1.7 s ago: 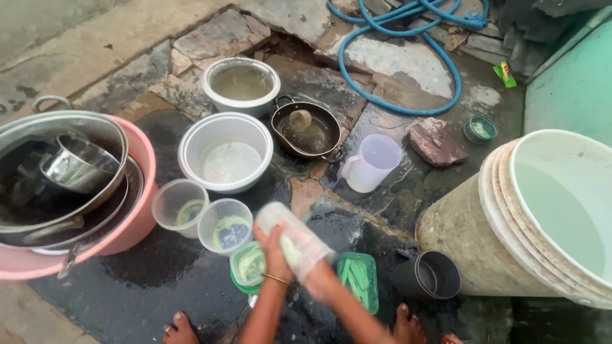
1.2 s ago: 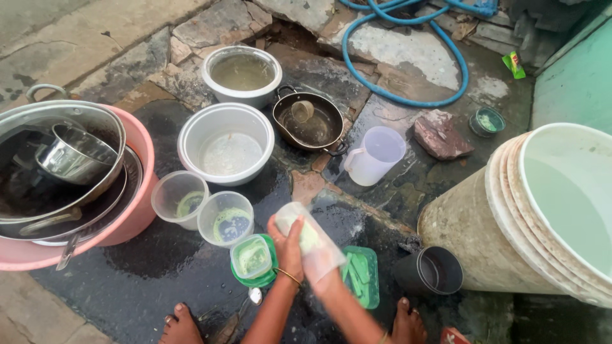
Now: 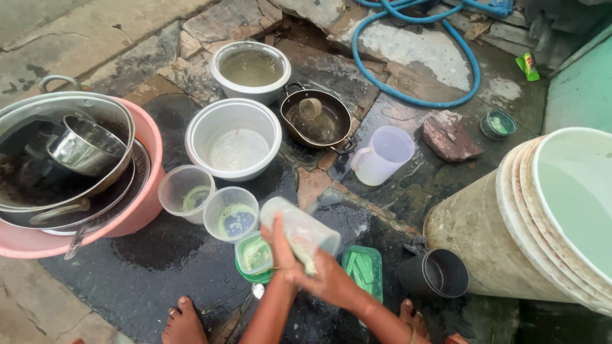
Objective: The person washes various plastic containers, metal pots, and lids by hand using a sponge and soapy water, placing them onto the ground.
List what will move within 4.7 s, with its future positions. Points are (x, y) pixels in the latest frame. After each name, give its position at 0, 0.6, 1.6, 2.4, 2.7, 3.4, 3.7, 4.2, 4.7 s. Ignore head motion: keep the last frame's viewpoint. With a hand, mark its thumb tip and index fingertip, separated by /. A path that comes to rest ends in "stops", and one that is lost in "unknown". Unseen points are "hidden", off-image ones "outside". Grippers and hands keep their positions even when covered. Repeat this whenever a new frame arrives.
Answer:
tall clear plastic tumbler: (299, 232) (345, 247) (358, 240) (315, 238) (293, 234) (316, 241) (311, 238) (293, 218) (273, 201)
pale green scrubber: (304, 258) (389, 214) (393, 214) hidden hidden hidden (340, 259) (364, 262) (360, 264)
left hand: (277, 214)/(269, 212) (348, 276)/(331, 217) (361, 284)/(344, 232) (315, 232)/(280, 201) (287, 221)/(275, 203) (333, 261)/(300, 224) (332, 256)/(303, 223) (310, 237)/(276, 211) (282, 214)/(272, 204)
right hand: (296, 277)/(304, 245) (392, 200)/(383, 205) (381, 213)/(378, 219) (333, 218)/(332, 197) (299, 238)/(296, 210) (356, 232)/(333, 224) (354, 229)/(330, 227) (356, 248)/(359, 257) (362, 288)/(358, 264)

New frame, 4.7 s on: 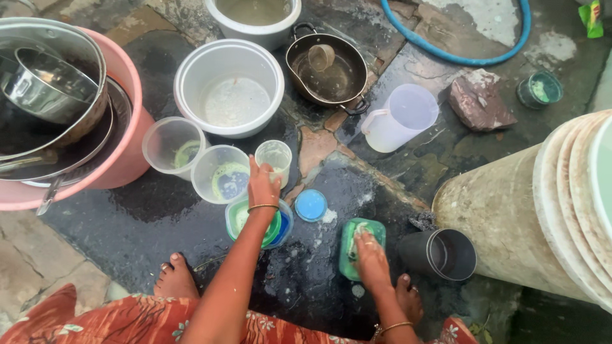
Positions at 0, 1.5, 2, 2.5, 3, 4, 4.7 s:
tall clear plastic tumbler: (274, 162) (262, 170) stops
pale green scrubber: (360, 235) (358, 221) (298, 227) (295, 214) (291, 223) (306, 214) (313, 225)
small round blue lid: (311, 204) (326, 224) (298, 217) (289, 214) (291, 212) (308, 228) (316, 218)
left hand: (281, 178)/(271, 166) (322, 227)/(325, 228) (281, 200)/(306, 192) (264, 196)/(297, 189) (262, 200)/(293, 189) (290, 205)/(319, 204) (295, 210)/(320, 205)
right hand: (359, 259)/(357, 235) (364, 225)/(359, 212) (300, 235)/(299, 217) (298, 229)/(297, 223) (296, 234)/(292, 228) (311, 225)/(306, 216) (314, 227)/(318, 223)

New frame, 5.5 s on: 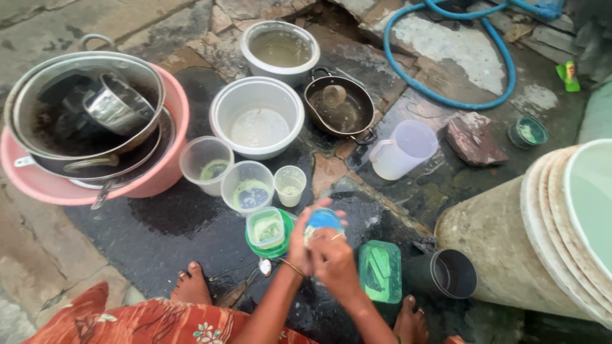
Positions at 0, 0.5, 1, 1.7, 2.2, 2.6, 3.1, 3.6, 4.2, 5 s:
pale green scrubber: (316, 236) (324, 218) (341, 215) (375, 246) (372, 256) (369, 255) (369, 258) (367, 263) hidden hidden
small round blue lid: (323, 226) (322, 238) (333, 239) (329, 257) (317, 260) stops
black two-handled pan: (338, 106) (338, 106) (338, 106) (338, 106) (338, 106) (344, 114) (341, 142) (347, 158) stops
small brownish translucent cup: (334, 97) (334, 97) (334, 97) (334, 97) (334, 97) (334, 97) (334, 97) (345, 163) (369, 231) (327, 227)
left hand: (307, 210)/(330, 202) (315, 211)/(338, 206) (329, 222)/(340, 215) (334, 249)/(331, 233) (335, 182)/(337, 166) (330, 169)/(330, 163) (330, 190)/(320, 175) (321, 164)/(329, 174) (360, 210)/(355, 226) (304, 204)/(313, 201)
right hand: (320, 243)/(317, 240) (330, 233)/(326, 225) (344, 229)/(342, 220) (369, 272)/(373, 246) (364, 264)/(371, 245) (360, 258)/(367, 241) (365, 260)/(367, 256) (367, 264)/(367, 265) (378, 230)/(364, 230) (305, 239)/(311, 229)

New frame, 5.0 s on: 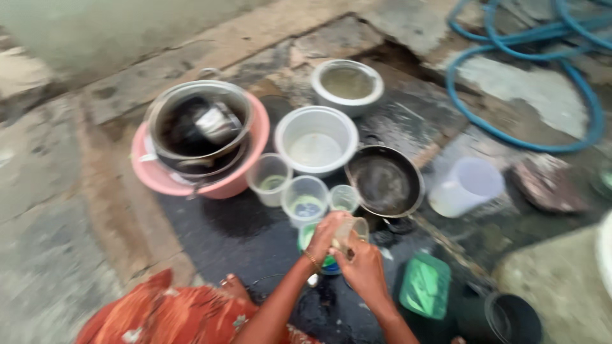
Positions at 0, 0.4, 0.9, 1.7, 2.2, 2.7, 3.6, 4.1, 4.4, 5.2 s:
pale green scrubber: hidden hidden (346, 234) (357, 251) (387, 232) hidden hidden hidden (371, 245) (398, 248)
small brownish translucent cup: (351, 234) (361, 235) (358, 230) (367, 245) (368, 228) (371, 235) (372, 242) (373, 247) (371, 242) (354, 235)
left hand: (338, 216)/(348, 216) (343, 218)/(354, 222) (342, 211)/(355, 213) (359, 221)/(374, 228) (351, 213)/(355, 228) (353, 216)/(362, 229) (371, 233)/(368, 240) (371, 220)/(368, 239) (347, 220)/(364, 227) (333, 212)/(354, 213)
right hand: (334, 250)/(343, 242) (336, 249)/(344, 241) (359, 240)/(345, 230) (363, 242)/(359, 243) (401, 234)/(400, 219) (370, 245)/(372, 230) (381, 237)/(376, 229) (388, 234)/(383, 240) (395, 235)/(386, 230) (406, 224)/(414, 240)

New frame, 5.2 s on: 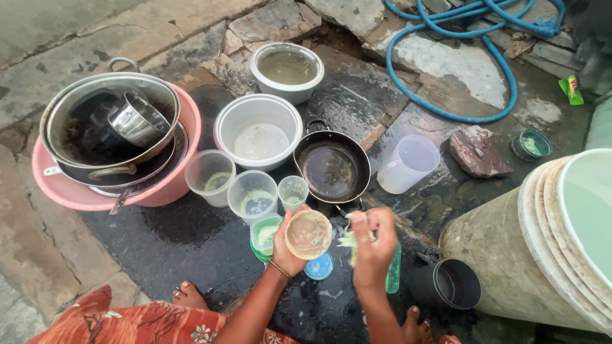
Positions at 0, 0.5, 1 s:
pale green scrubber: (352, 239) (306, 226) (312, 233)
right hand: (358, 215)/(366, 229) (299, 242)/(301, 224) (297, 256)/(290, 237)

